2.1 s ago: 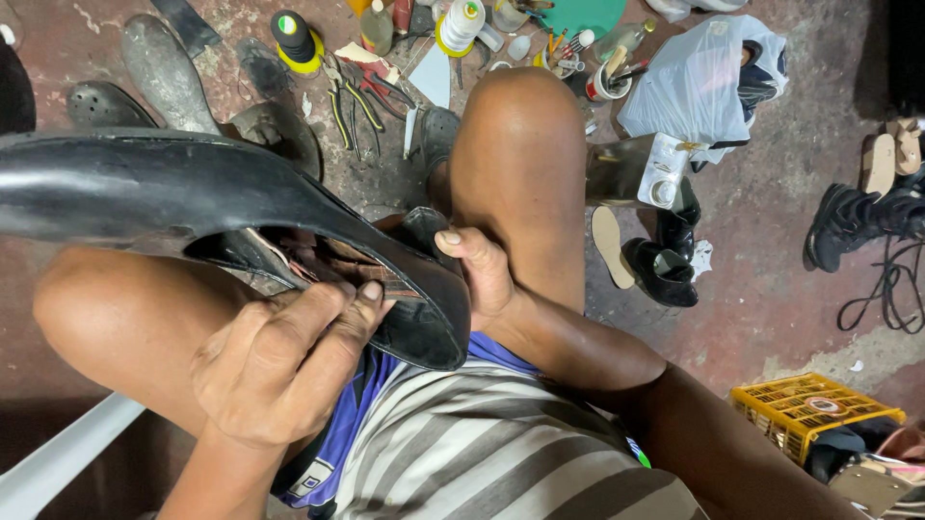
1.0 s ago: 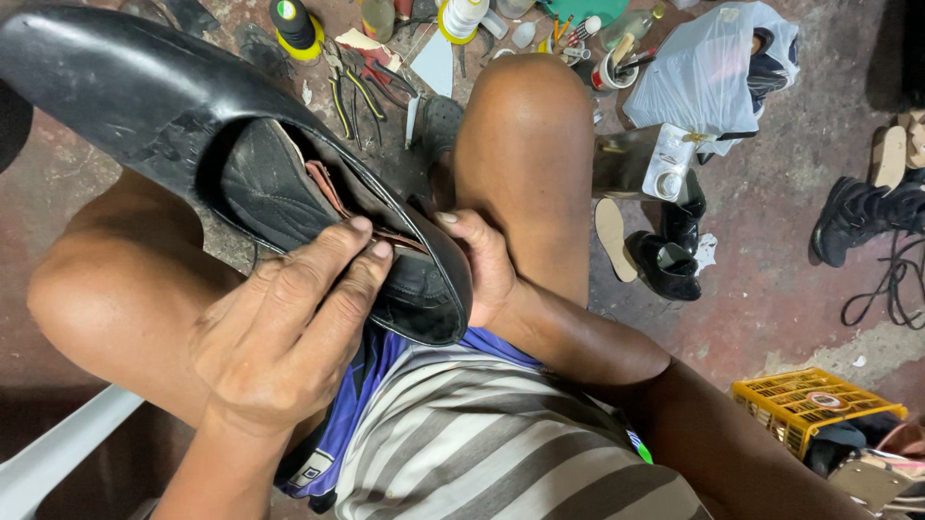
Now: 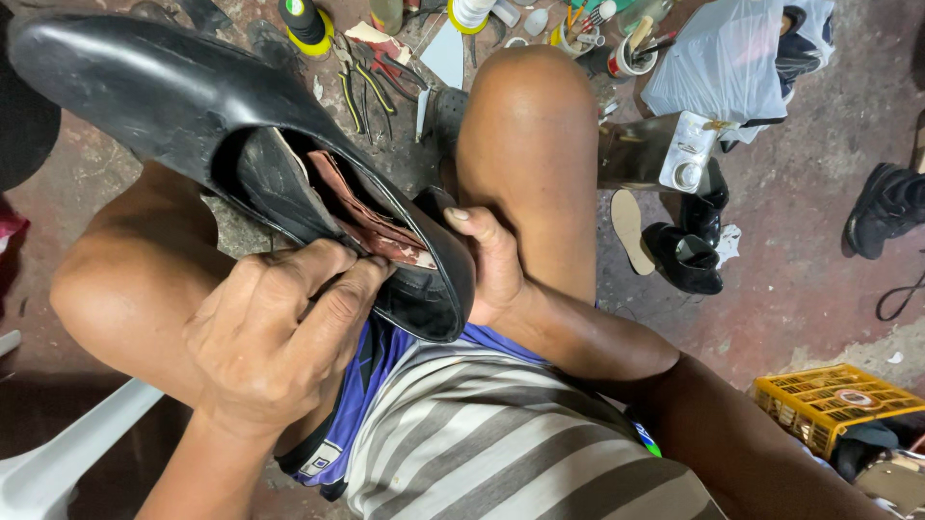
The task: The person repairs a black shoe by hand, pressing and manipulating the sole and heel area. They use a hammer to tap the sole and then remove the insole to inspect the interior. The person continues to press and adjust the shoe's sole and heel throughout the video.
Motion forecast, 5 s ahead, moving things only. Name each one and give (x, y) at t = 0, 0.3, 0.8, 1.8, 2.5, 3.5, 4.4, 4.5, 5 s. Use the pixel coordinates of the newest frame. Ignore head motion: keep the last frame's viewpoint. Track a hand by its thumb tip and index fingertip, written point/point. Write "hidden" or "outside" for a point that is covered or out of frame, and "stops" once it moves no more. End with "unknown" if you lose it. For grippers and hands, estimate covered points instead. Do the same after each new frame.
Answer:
black heeled shoe: (253, 156) (292, 134) (349, 98) outside outside outside outside outside outside
black insole with reddish underside: (296, 199) (302, 172) (342, 150) outside outside outside (315, 20) (329, 27) (293, 37)
left hand: (365, 273)/(371, 259) (398, 273)/(363, 252) (409, 265)/(374, 251) (259, 96)/(226, 80) (278, 72)/(254, 75) (305, 89)/(286, 92) (266, 28)/(226, 3) (237, 25)/outside (314, 63)/(287, 27)
right hand: (462, 207)/(370, 205) (460, 212)/(401, 205) (486, 240)/(426, 178) (379, 97)/(375, 55) (364, 65)/(335, 51) (374, 81)/(384, 112) (357, 80)/(360, 101) (387, 89)/(385, 108) (361, 63)/outside

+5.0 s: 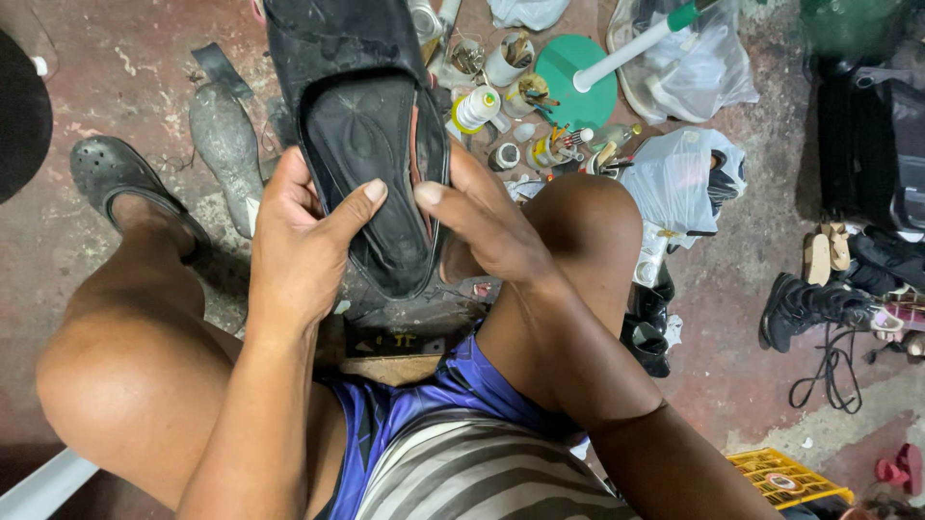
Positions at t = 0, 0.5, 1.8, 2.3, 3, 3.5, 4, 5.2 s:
black heeled shoe: (358, 116) (358, 120) (362, 44) (226, 34) (235, 153) (260, 142) (248, 122) hidden
black insole with reddish underside: (369, 166) (368, 171) (364, 53) hidden hidden hidden hidden hidden
left hand: (381, 186)/(360, 155) (379, 184)/(360, 159) (29, 94)/(80, 57) outside outside/(20, 114) (329, 212)/(234, 183) (311, 194)/(234, 168) (196, 309)/(196, 310)
right hand: (431, 196)/(401, 130) (399, 192)/(393, 186) (448, 43)/(403, 47) (251, 6)/(304, 1) (260, 241)/(292, 196) (446, 224)/(466, 179) (524, 247)/(570, 182) (545, 281)/(535, 283)

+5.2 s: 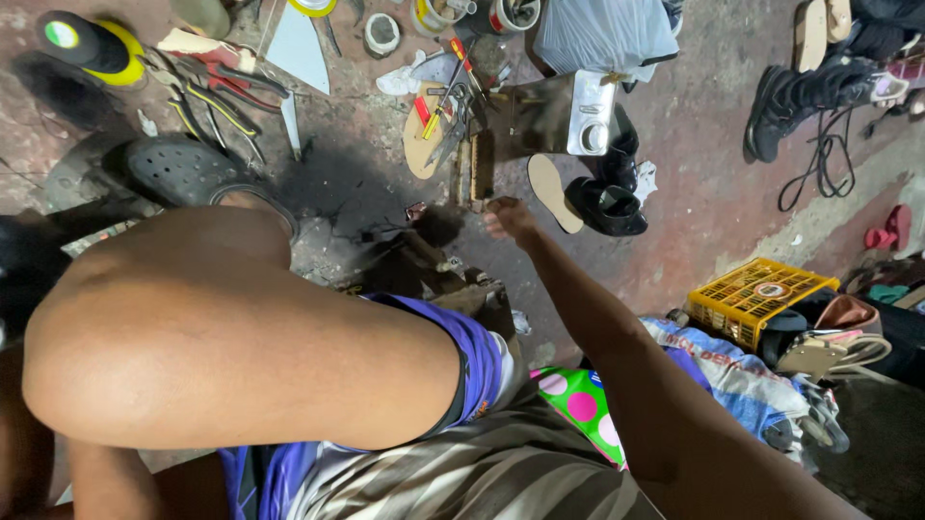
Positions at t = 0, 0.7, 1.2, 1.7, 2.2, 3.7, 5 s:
wooden-handled hammer: (426, 251) (406, 231) (131, 182) (51, 205) outside outside outside
left hand: (63, 335)/(66, 335) (64, 299)/outside (80, 267)/outside (65, 264)/outside (64, 259)/outside (56, 269)/outside (157, 304)/(51, 298)
right hand: (467, 180)/(460, 185) (435, 257)/(431, 248) (196, 208)/(177, 173) (130, 210)/(119, 179) outside (47, 91)/(58, 122) outside

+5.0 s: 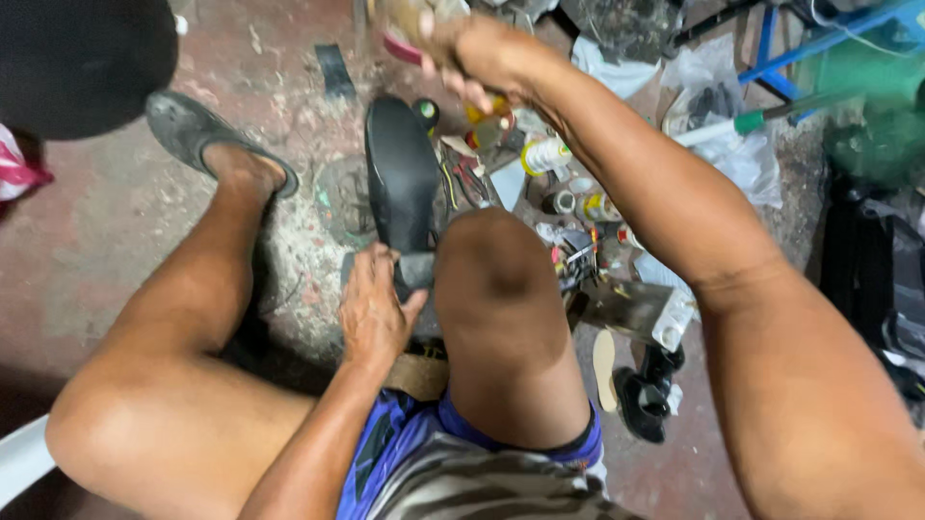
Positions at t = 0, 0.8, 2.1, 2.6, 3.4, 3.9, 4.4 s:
black heeled shoe: (402, 188) (407, 193) (391, 156) (363, 164) (372, 85) (478, 98) (582, 203)
wooden-handled hammer: (412, 26) (422, 157) (448, 204) (447, 203) hidden hidden hidden
left hand: (421, 295)/(393, 257) (423, 273)/(391, 232) (404, 254)/(363, 243) (395, 269)/(333, 221) (346, 64)/(352, 86) (387, 163)/(443, 136) (492, 234)/(492, 165)
right hand: (428, 25)/(439, 76) (436, 180)/(444, 165) (470, 228)/(470, 215) (478, 233)/(469, 220) (515, 362)/(518, 362) (654, 253)/(628, 229) (568, 243)/(575, 191)

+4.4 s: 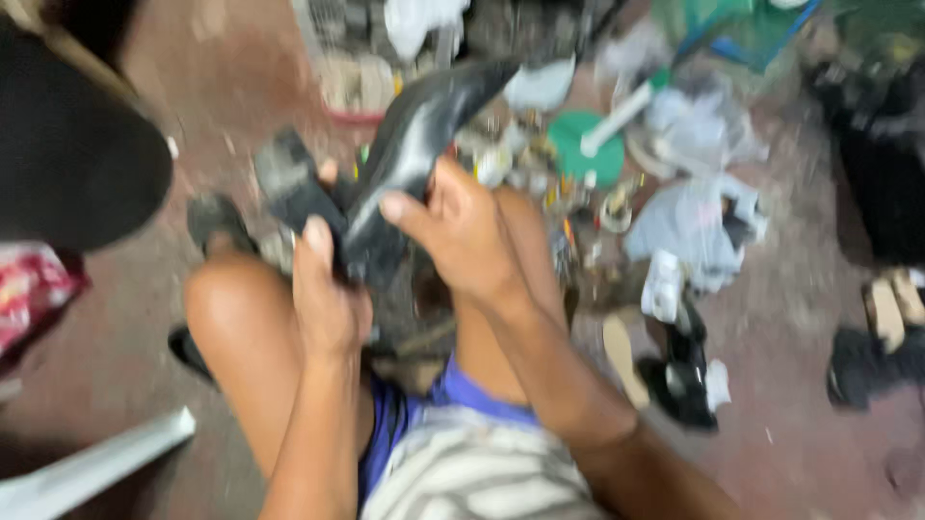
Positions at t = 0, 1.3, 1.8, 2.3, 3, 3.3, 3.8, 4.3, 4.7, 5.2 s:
black heeled shoe: (397, 166) (331, 208) (315, 209) (339, 196) (345, 218) (336, 220) (317, 232) (321, 223) (311, 235) (314, 237)
black insole with reddish underside: hidden hidden hidden hidden (355, 203) (361, 210) (356, 230) (357, 225) (343, 233) (350, 230)
left hand: (314, 212)/(327, 160) (338, 240)/(320, 194) (299, 223)/(275, 185) (261, 234)/(250, 210) (429, 273)/(430, 220) (441, 264)/(437, 230) (437, 275)/(440, 256) (431, 292)/(449, 270) (433, 291)/(447, 263) (439, 290)/(461, 268)
right hand: (384, 201)/(384, 158) (358, 239)/(362, 210) (362, 287)/(360, 191) (389, 277)/(382, 255) (454, 243)/(422, 237) (445, 243)/(416, 238) (431, 248)/(404, 247) (425, 248)/(400, 248) (422, 239)/(398, 246) (434, 239)/(404, 243)

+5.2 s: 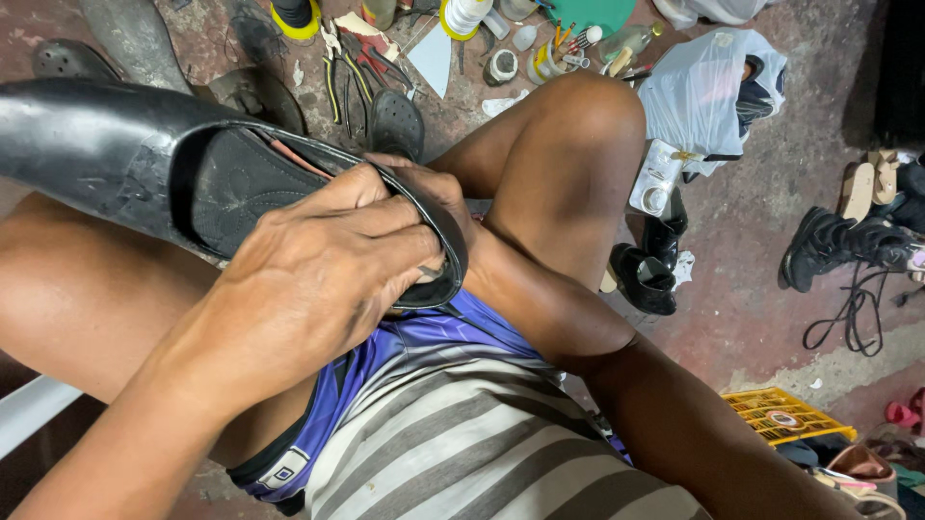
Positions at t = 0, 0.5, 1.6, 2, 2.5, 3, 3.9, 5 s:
black heeled shoe: (210, 176) (240, 141) (290, 100) (323, 90) (376, 98) (374, 121) (325, 101) (319, 140)
black insole with reddish underside: (257, 188) (276, 155) (282, 115) (301, 97) (345, 112) (198, 72) (156, 54) (278, 25)
left hand: (405, 277)/(437, 246) (406, 307)/(360, 271) (382, 253)/(384, 234) (375, 233)/(377, 214) (376, 248)/(329, 238) (209, 140)/(182, 93) (259, 97)/(121, 8) (304, 122)/(237, 59)
right hand: (397, 165)/(355, 167) (401, 153)/(340, 146) (413, 130)/(392, 136) (430, 124)/(441, 156) (483, 126)/(464, 136) (489, 127)/(438, 111) (429, 132)/(388, 123) (296, 83)/(290, 47)

